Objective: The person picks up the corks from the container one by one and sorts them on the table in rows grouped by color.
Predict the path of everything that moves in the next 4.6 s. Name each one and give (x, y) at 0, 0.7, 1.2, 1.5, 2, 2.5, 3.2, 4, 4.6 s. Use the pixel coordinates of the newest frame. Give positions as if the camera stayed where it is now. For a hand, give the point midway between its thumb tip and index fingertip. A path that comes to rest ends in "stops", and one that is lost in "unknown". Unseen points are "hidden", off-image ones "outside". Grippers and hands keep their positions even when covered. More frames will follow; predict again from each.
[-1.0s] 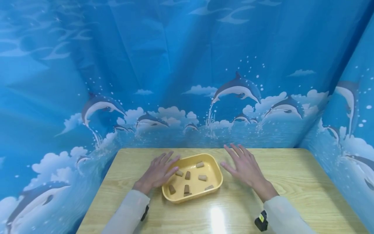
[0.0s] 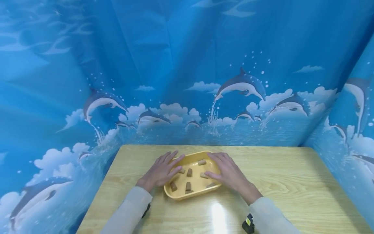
dark brown cork: (188, 186) (188, 186) (188, 186) (188, 186) (188, 186) (188, 185) (196, 177) (212, 169) (228, 166)
right hand: (206, 164) (197, 172) (191, 178) (189, 180) (187, 185) (187, 188) (195, 178) (212, 169) (228, 166)

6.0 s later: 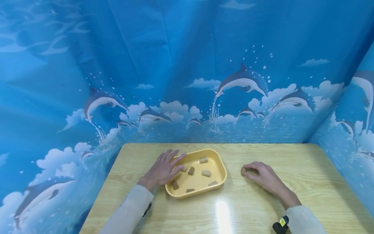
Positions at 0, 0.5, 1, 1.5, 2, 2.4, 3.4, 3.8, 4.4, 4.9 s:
right hand: (243, 170) (243, 171) (243, 171) (244, 171) (243, 170) (238, 165) (211, 161) (202, 163) (195, 166) (190, 169)

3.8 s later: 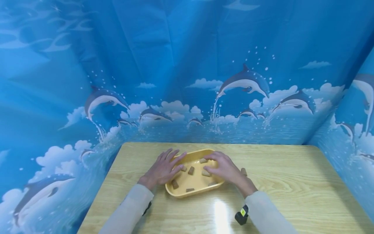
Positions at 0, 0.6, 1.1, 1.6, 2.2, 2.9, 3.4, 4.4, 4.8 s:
dark brown cork: (191, 170) (191, 170) (191, 170) (191, 170) (196, 166) (204, 163) (211, 161) (227, 159) (233, 159)
right hand: (203, 163) (195, 166) (190, 169) (190, 172) (195, 167) (203, 164) (210, 161) (227, 159) (234, 160)

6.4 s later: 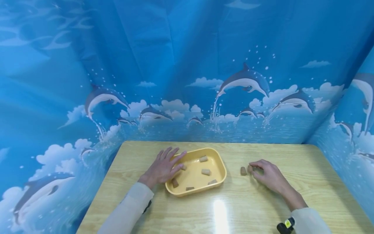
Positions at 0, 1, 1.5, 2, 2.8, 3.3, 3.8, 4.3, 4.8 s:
right hand: (250, 169) (250, 171) (250, 171) (250, 171) (243, 163) (224, 161) (205, 166) (196, 169) (189, 172)

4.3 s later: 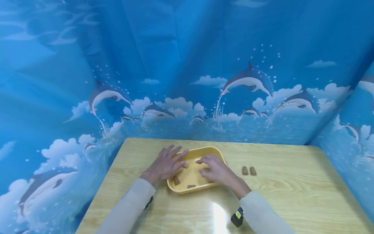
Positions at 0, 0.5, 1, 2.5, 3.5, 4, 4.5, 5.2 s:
dark brown cork: (176, 181) (176, 181) (176, 181) (176, 180) (193, 169) (206, 163) (227, 159) (250, 161)
right hand: (198, 167) (191, 170) (185, 171) (175, 182) (192, 169) (205, 163) (226, 160) (249, 160)

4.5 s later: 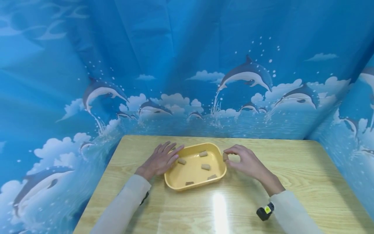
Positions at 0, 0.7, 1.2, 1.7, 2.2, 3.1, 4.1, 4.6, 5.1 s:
dark brown cork: (225, 157) (248, 157) (255, 161) (257, 164) stops
right hand: (224, 157) (247, 157) (255, 161) (257, 163) (258, 166) (258, 166) (256, 161) (240, 157) (216, 160)

